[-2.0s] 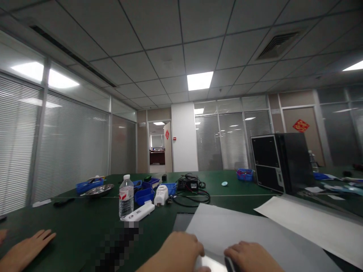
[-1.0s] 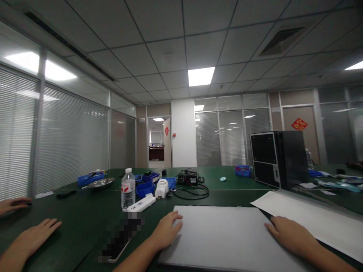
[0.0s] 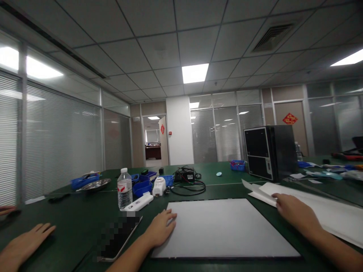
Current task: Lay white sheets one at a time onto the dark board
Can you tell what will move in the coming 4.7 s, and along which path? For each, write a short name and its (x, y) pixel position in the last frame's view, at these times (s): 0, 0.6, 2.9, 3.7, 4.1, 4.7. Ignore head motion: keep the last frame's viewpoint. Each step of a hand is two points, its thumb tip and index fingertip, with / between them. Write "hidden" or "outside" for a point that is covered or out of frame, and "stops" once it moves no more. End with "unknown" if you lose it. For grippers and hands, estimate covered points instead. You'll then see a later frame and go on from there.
translucent white sheet: (312, 212) (224, 228) hidden hidden hidden hidden
opaque white sheet: hidden hidden (315, 210) (315, 210) (287, 214) (240, 222)
right hand: (279, 203)/(273, 197) (235, 224)/(237, 231) unknown

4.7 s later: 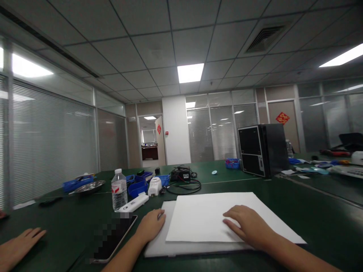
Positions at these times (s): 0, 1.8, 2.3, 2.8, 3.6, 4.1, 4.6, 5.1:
dark glossy board: hidden (221, 226) (214, 212) (210, 209) (239, 194) (264, 185) (250, 223) (205, 231)
opaque white sheet: (227, 217) (210, 208) (211, 201) (209, 199) hidden hidden (289, 205) (289, 205)
right hand: (226, 223)/(223, 220) (250, 199)/(247, 197) (255, 193)/(251, 195) (256, 201)/(254, 183) (260, 189)/(255, 184) (293, 188)/(281, 183) (277, 244)/(255, 229) (239, 213)/(238, 214)

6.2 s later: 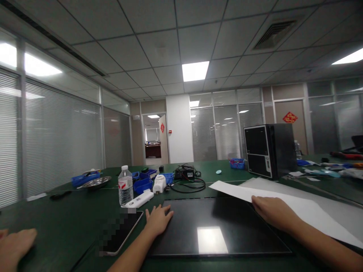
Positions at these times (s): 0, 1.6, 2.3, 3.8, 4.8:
translucent white sheet: (312, 200) (323, 214) (258, 218) (222, 225) (214, 221)

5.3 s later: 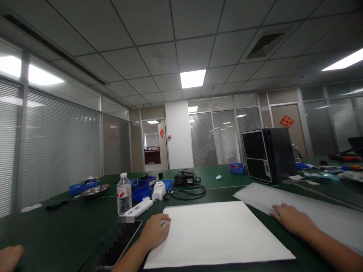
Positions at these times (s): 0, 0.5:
translucent white sheet: (312, 214) (267, 210)
right hand: (272, 211)/(274, 211) (261, 202)/(255, 198)

